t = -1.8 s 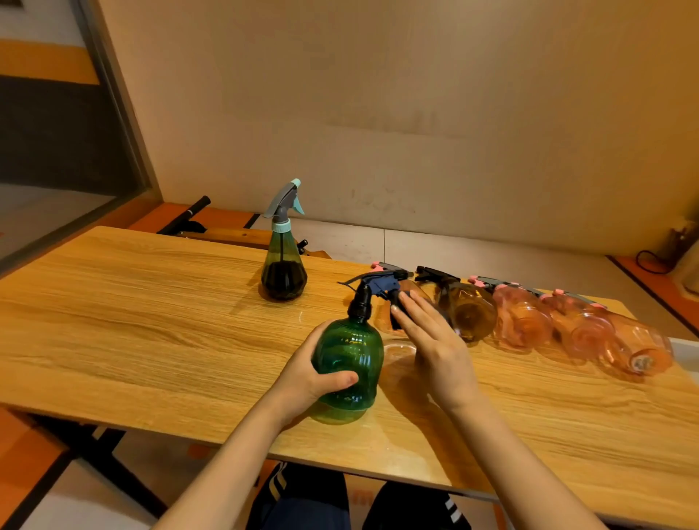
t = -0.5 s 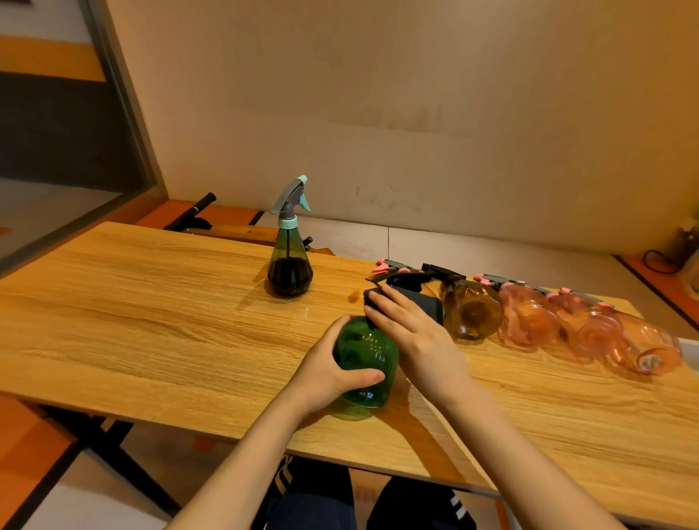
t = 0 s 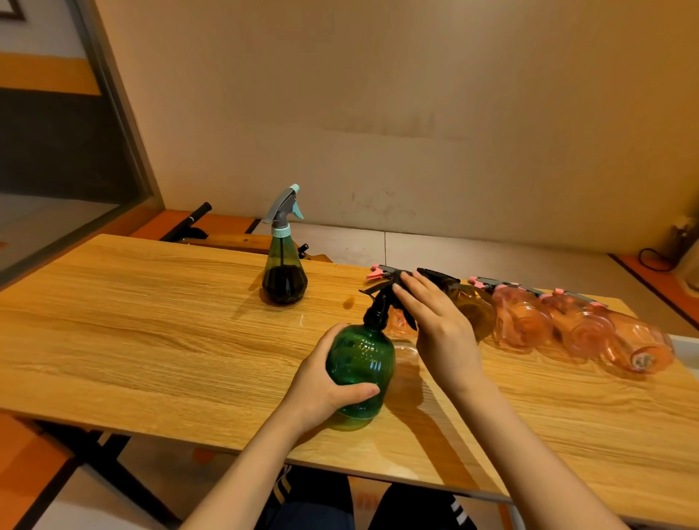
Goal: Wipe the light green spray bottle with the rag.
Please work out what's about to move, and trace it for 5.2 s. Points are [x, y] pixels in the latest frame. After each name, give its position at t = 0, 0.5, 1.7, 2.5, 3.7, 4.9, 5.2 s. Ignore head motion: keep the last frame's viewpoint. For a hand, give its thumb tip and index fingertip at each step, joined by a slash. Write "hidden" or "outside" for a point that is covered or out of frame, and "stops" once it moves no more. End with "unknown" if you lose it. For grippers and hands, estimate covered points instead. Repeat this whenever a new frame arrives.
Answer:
round green spray bottle with black nozzle: [362, 357] [363, 356] [358, 351] [362, 350] [381, 349] stops
dark rag: [402, 302] [408, 298] [376, 301] [377, 314] [398, 330] [402, 343] [404, 287]
left hand: [379, 391]/[352, 322] [380, 391]/[357, 323] [379, 377]/[346, 312] [371, 372]/[357, 317] [392, 383]/[371, 314] [394, 379]/[371, 320] [396, 378]/[372, 317]
right hand: [427, 320]/[402, 281] [431, 312]/[409, 278] [391, 326]/[371, 299] [374, 353]/[367, 311] [402, 350]/[394, 312] [402, 347]/[390, 315] [415, 313]/[402, 287]

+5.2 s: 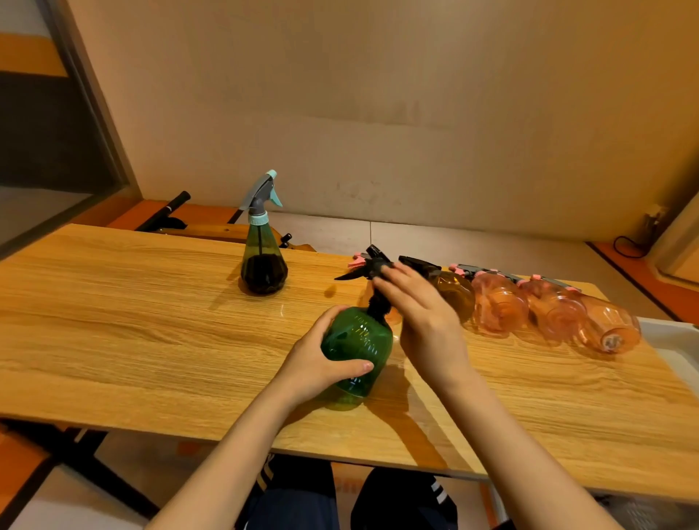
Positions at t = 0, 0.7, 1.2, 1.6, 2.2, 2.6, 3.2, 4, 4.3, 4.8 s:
round green spray bottle with black nozzle: [359, 340] [358, 341] [361, 341] [362, 342] [348, 338] [347, 336] [345, 339] [353, 340] [356, 341] [336, 326]
dark rag: [382, 273] [387, 272] [369, 279] [392, 267] [403, 298] [399, 306] [372, 294] [381, 303] [390, 279] [392, 323]
left hand: [374, 364]/[351, 304] [368, 362]/[347, 301] [374, 363]/[348, 298] [376, 369]/[355, 302] [357, 364]/[344, 303] [358, 362]/[340, 297] [361, 357]/[343, 304] [370, 360]/[347, 302] [371, 360]/[346, 300] [356, 347]/[328, 293]
right hand: [393, 299]/[380, 273] [411, 310]/[385, 276] [390, 308]/[364, 279] [410, 291]/[386, 257] [415, 312]/[394, 275] [413, 321]/[397, 280] [390, 315]/[363, 290] [413, 328]/[375, 302] [421, 309]/[382, 278] [413, 353]/[386, 310]

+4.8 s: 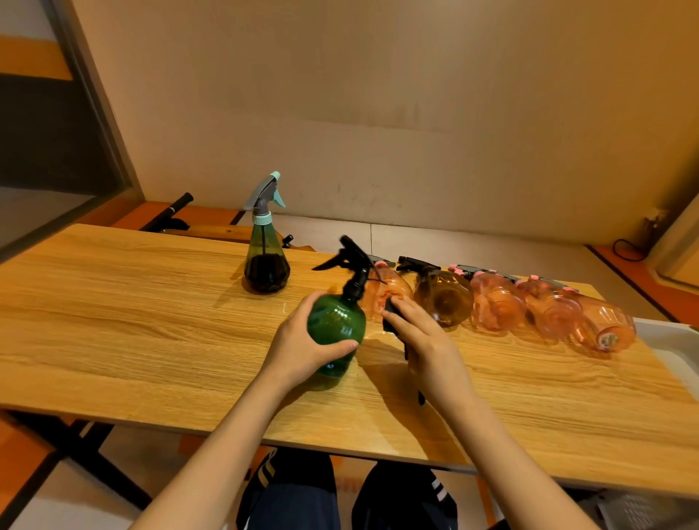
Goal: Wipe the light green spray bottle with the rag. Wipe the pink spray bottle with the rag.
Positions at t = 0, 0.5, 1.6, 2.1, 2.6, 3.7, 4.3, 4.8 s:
round green spray bottle with black nozzle: [337, 322] [319, 304] [316, 271] [314, 254] stops
dark rag: [392, 320] [376, 349] [378, 351] [384, 350] [411, 349] [393, 327] [382, 319] [373, 349]
pink spray bottle with grey and pink nozzle: [386, 290] [386, 290] [386, 290] [386, 290] [419, 284] [379, 304] [365, 305] [372, 305]
left hand: [356, 343]/[329, 291] [325, 326]/[295, 277] [349, 313]/[318, 270] [340, 289]/[317, 251] [399, 265]/[360, 280] [371, 354]/[355, 311] [371, 348]/[348, 306] [365, 338]/[350, 308]
right hand: [412, 350]/[386, 307] [375, 365]/[373, 340] [377, 367]/[375, 348] [381, 366]/[382, 347] [407, 359]/[409, 335] [389, 336]/[391, 307] [389, 331]/[382, 305] [385, 367]/[376, 336]

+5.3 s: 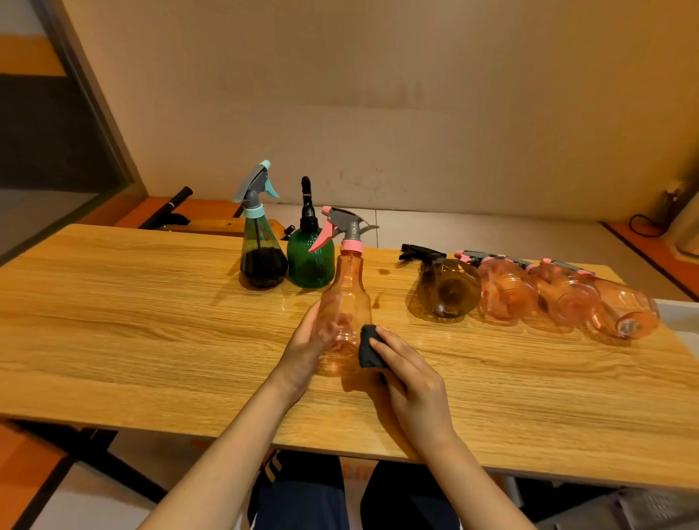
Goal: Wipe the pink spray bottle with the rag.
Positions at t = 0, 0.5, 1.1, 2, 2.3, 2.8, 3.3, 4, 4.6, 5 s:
dark rag: [370, 348] [383, 322] [371, 345] [368, 349] [363, 354] [377, 291] [362, 351] [368, 352] [363, 354] [369, 346]
pink spray bottle with grey and pink nozzle: [345, 306] [357, 319] [353, 313] [347, 315] [343, 318] [350, 326] [341, 316] [339, 320] [340, 322] [344, 323]
left hand: [353, 329]/[341, 298] [367, 356]/[355, 309] [357, 340]/[351, 307] [346, 341]/[345, 308] [356, 335]/[347, 308] [359, 347]/[355, 313] [351, 332]/[347, 310] [341, 336]/[346, 316] [341, 337]/[339, 308] [351, 348]/[336, 306]
right hand: [383, 365]/[374, 333] [389, 334]/[384, 305] [385, 365]/[373, 333] [374, 361]/[369, 335] [364, 369]/[365, 334] [381, 298]/[383, 270] [366, 367]/[364, 337] [369, 367]/[369, 332] [363, 368]/[366, 332] [372, 356]/[375, 323]

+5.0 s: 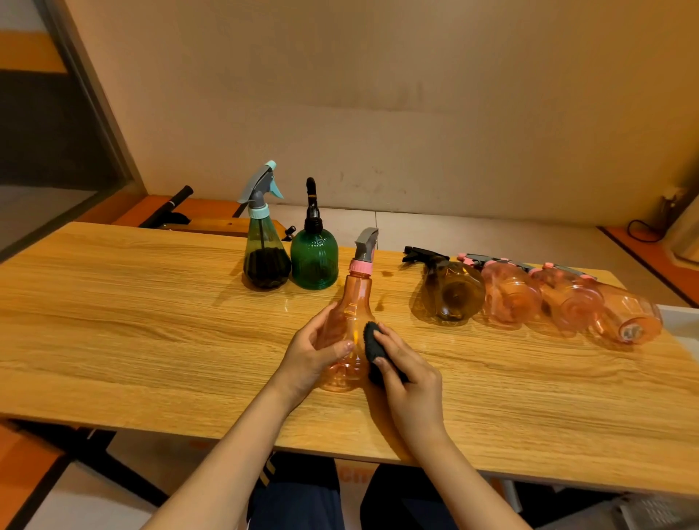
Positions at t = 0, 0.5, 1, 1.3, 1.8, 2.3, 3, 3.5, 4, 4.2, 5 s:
dark rag: [375, 349] [368, 310] [367, 354] [369, 355] [375, 354] [371, 353] [381, 321] [362, 351] [372, 350] [369, 349] [380, 297]
pink spray bottle with grey and pink nozzle: [349, 325] [348, 326] [344, 320] [345, 320] [347, 323] [353, 323] [353, 326] [331, 312] [337, 312] [341, 311] [354, 321]
left hand: [356, 350]/[340, 308] [358, 349]/[341, 308] [357, 336]/[347, 309] [359, 348]/[342, 306] [356, 346]/[351, 309] [363, 359]/[347, 310] [361, 363]/[353, 311] [346, 334]/[339, 305] [347, 337]/[339, 302] [354, 335]/[341, 302] [365, 362]/[350, 303]
right hand: [377, 358]/[380, 325] [376, 322]/[375, 291] [367, 368]/[370, 333] [370, 370]/[370, 340] [376, 367]/[382, 334] [372, 363]/[375, 332] [382, 328]/[392, 298] [363, 365]/[363, 337] [372, 359]/[380, 326] [372, 362]/[378, 330] [382, 303]/[395, 273]

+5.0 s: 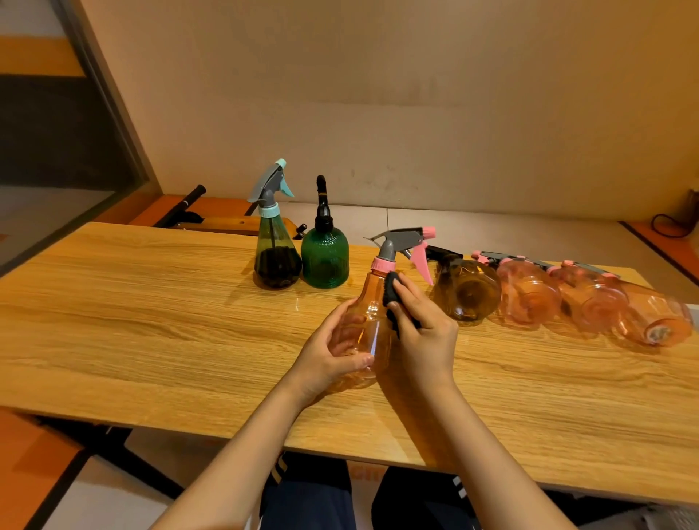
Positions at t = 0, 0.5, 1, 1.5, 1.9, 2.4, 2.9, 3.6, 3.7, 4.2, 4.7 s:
dark rag: [392, 297] [383, 346] [378, 354] [381, 351] [385, 314] [387, 296] [373, 349] [379, 350] [377, 351] [378, 350] [381, 340]
pink spray bottle with grey and pink nozzle: [365, 321] [360, 318] [351, 312] [359, 310] [360, 320] [361, 320] [349, 310] [348, 308] [353, 308] [353, 311] [357, 316]
left hand: [376, 363]/[361, 303] [367, 353]/[358, 302] [355, 335]/[351, 298] [367, 338]/[352, 295] [370, 358]/[358, 300] [368, 355]/[359, 301] [358, 343]/[346, 295] [350, 333]/[351, 303] [351, 331]/[344, 295] [360, 347]/[352, 301] [365, 350]/[356, 302]
right hand: [394, 303]/[407, 272] [386, 356]/[390, 325] [381, 365]/[385, 333] [382, 363]/[386, 335] [389, 324]/[390, 297] [389, 306]/[397, 276] [375, 360]/[377, 331] [380, 359]/[386, 327] [379, 358]/[382, 328] [380, 361]/[384, 328] [383, 348]/[385, 318]

